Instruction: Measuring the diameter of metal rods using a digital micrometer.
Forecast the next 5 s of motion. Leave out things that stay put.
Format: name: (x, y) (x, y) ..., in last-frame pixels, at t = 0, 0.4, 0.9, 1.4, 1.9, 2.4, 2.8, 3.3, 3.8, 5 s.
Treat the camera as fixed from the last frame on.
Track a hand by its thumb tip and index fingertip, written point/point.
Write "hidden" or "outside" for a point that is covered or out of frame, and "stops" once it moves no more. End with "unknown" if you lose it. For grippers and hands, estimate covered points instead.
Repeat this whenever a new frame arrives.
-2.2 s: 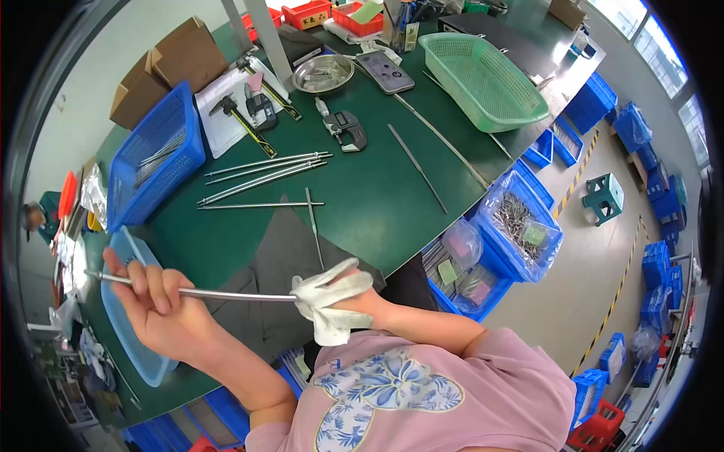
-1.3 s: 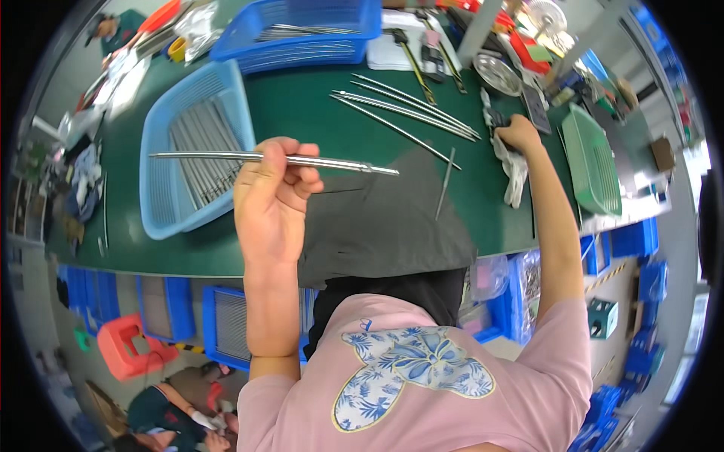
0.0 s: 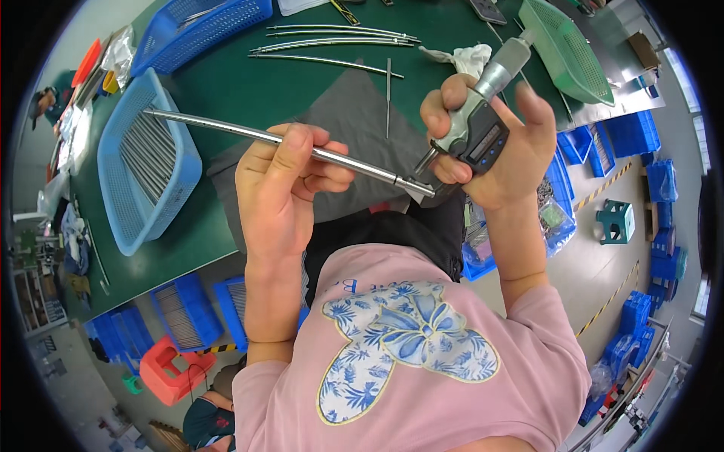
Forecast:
digital micrometer: (473, 127) (460, 132) (453, 131) (450, 137) (445, 136) (436, 135) (437, 140) (441, 140) (436, 142) (426, 79)
polished steel rod: (292, 144) (288, 152) (288, 149) (292, 154) (292, 155) (284, 163) (287, 163) (291, 162) (287, 167) (312, 181)
left hand: (289, 129)/(319, 133) (292, 141)/(316, 146) (301, 138)/(321, 145) (304, 141)/(324, 150) (297, 143)/(318, 151) (278, 145)/(298, 154) (279, 146)/(300, 154) (282, 146)/(303, 155) (271, 147)/(294, 157) (258, 250)/(312, 265)
right hand: (529, 81)/(452, 91) (499, 69)/(427, 102) (490, 70)/(420, 107) (495, 69)/(417, 111) (491, 72)/(410, 103) (472, 72)/(384, 121) (463, 84)/(394, 116) (477, 82)/(396, 121) (467, 82)/(394, 124) (412, 70)/(400, 59)

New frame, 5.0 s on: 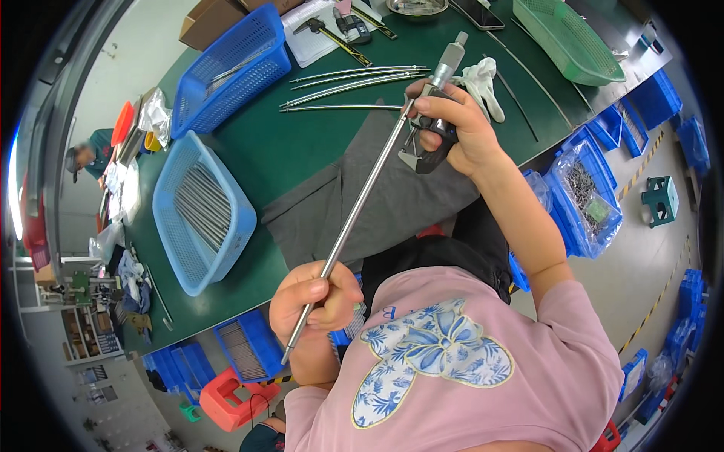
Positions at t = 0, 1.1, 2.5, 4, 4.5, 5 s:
digital micrometer: (434, 111) (474, 161) (440, 180) (454, 197) (460, 196) (465, 203)
polished steel rod: (352, 219) (329, 226) (331, 226) (314, 247) (312, 263) (313, 273)
left hand: (312, 282)/(359, 291) (335, 221)/(362, 220) (337, 218)/(356, 224) (305, 247)/(328, 239) (311, 266)/(328, 249) (317, 286)/(332, 260)
right hand: (423, 103)/(412, 93) (495, 84)/(437, 147) (468, 98)/(401, 173) (437, 226)/(421, 208) (424, 239)/(423, 210) (429, 244)/(427, 212)

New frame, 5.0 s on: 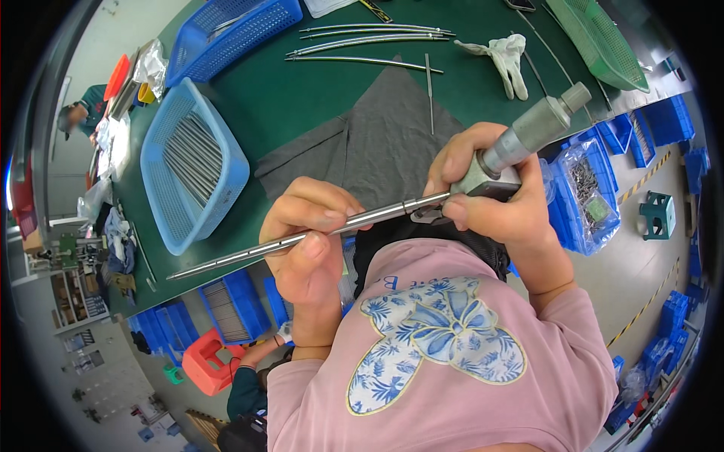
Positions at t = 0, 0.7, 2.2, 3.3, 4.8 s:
digital micrometer: (492, 172) (540, 186) (537, 215) (547, 217) (531, 215)
polished steel rod: (311, 234) (199, 12) hidden hidden hidden
polished steel rod: (365, 60) (365, 60) outside (425, 187) (412, 196)
left hand: (316, 249)/(334, 220) (211, 17)/(210, 26) (369, 12)/outside (413, 205)/(465, 207) (403, 213)/(445, 211)
right hand: (447, 212)/(449, 176) (526, 185)/(534, 165) (530, 211)/(521, 199) (590, 175)/(532, 186) (574, 170)/(511, 191)

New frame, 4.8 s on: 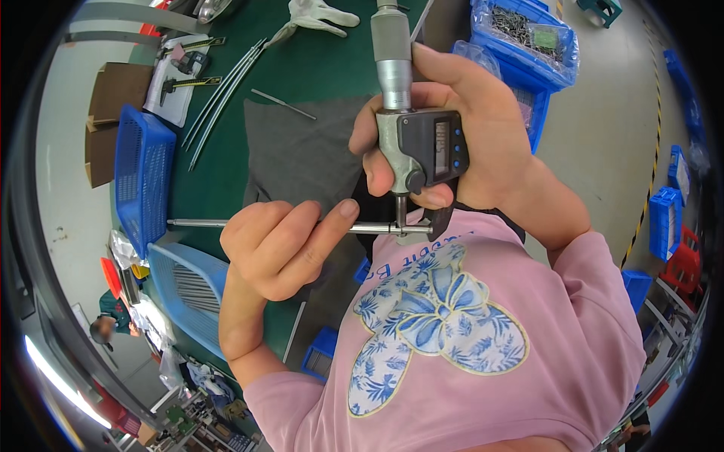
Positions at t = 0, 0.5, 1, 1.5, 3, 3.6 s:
polished steel rod: (301, 226) (302, 226) (302, 225) (300, 224) (258, 193) (257, 191)
left hand: (322, 234)/(346, 206) (322, 234)/(346, 209) (324, 234)/(348, 207) (319, 224)/(347, 206) (139, 192)/(133, 179) (139, 192)/(132, 178)
right hand: (415, 46)/(365, 143) (414, 42)/(363, 147) (422, 53)/(374, 130) (414, 46)/(360, 144) (437, 39)/(351, 121) (440, 40)/(352, 118)

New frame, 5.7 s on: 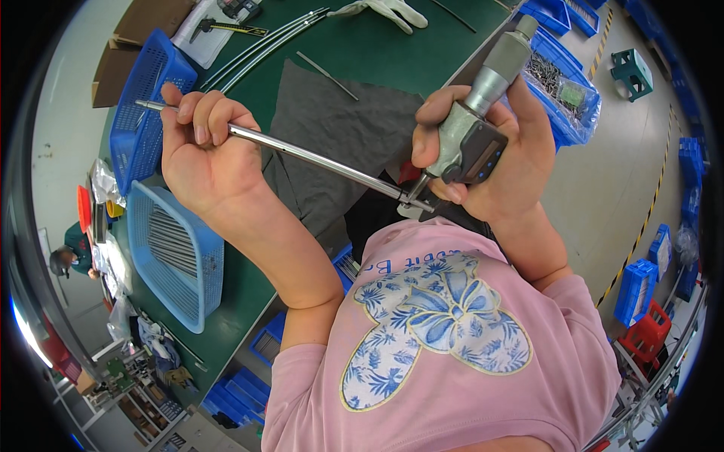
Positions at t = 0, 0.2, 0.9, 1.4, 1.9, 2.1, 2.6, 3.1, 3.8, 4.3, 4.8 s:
digital micrometer: (469, 136) (469, 138) (461, 131) (467, 136) (480, 138) (472, 139) (474, 141) (481, 141) (536, 148) (571, 174) (559, 166)
polished steel rod: hidden hidden (319, 137) (316, 148) (325, 146) (322, 151) (324, 152) (333, 153) (143, 115) (163, 91) (166, 91)
right hand: (526, 70)/(417, 111) (528, 71)/(418, 116) (513, 60)/(413, 108) (512, 65)/(420, 101) (531, 64)/(432, 111) (519, 66)/(427, 117) (517, 72)/(426, 108) (530, 73)/(436, 114) (570, 122)/(529, 112) (598, 160)/(570, 140) (579, 150)/(556, 130)

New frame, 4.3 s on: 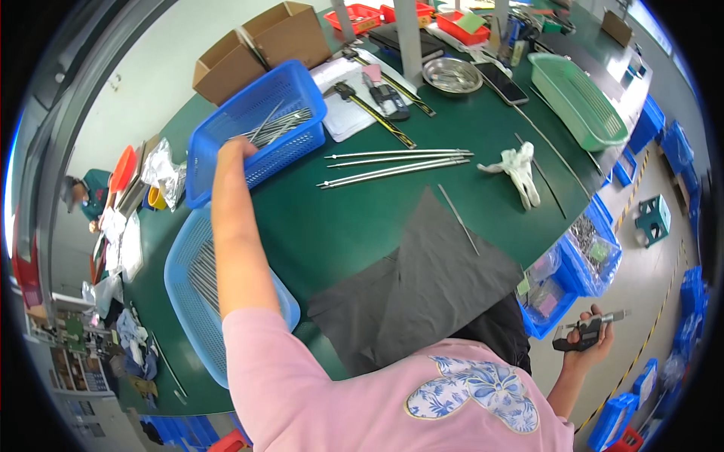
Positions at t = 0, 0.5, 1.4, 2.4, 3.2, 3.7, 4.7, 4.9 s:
digital micrometer: (588, 331) (582, 324) (575, 323) (561, 304) (555, 307) (553, 310) stops
polished steel rod: (393, 169) (393, 169) (366, 153) (465, 320) (459, 320) (456, 321) (459, 326) (461, 328)
left hand: (255, 161)/(246, 152) (255, 150)/(262, 142) (372, 152)/(370, 145) (442, 311)/(450, 294) (433, 309)/(442, 295) (432, 315)/(436, 290) (438, 316)/(435, 293) (440, 318)/(438, 296)
right hand: (611, 321)/(595, 304) (600, 313)/(587, 296) (594, 316)/(579, 299) (585, 262)/(547, 288) (582, 264)/(540, 291) (585, 263)/(535, 296) (582, 267)/(537, 296) (584, 268)/(538, 302)

